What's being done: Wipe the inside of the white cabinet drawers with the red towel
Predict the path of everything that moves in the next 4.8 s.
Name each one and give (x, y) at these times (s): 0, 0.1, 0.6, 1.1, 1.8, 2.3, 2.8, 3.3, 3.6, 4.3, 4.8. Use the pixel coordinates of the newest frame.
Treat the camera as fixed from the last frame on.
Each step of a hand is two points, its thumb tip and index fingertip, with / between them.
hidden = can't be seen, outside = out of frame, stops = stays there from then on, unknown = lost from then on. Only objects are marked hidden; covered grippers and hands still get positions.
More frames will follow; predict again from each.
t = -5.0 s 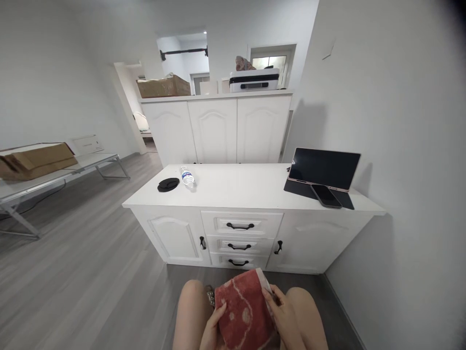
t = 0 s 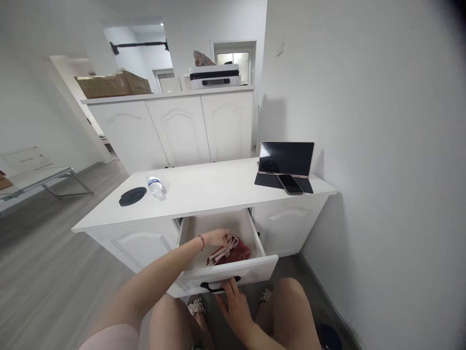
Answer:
red towel with white pattern: (230, 252) (233, 250) (229, 251) (233, 252) (241, 252) (239, 234) (231, 220) (211, 222) (202, 223) (203, 253) (214, 258)
left hand: (231, 254)/(233, 239) (228, 264)/(233, 238) (226, 248)/(221, 236) (231, 255)/(237, 239) (240, 265)/(249, 259) (236, 244)/(249, 244) (234, 224)/(244, 221) (217, 227)/(222, 226) (205, 227)/(214, 223) (197, 265)/(214, 259) (216, 279)/(218, 279)

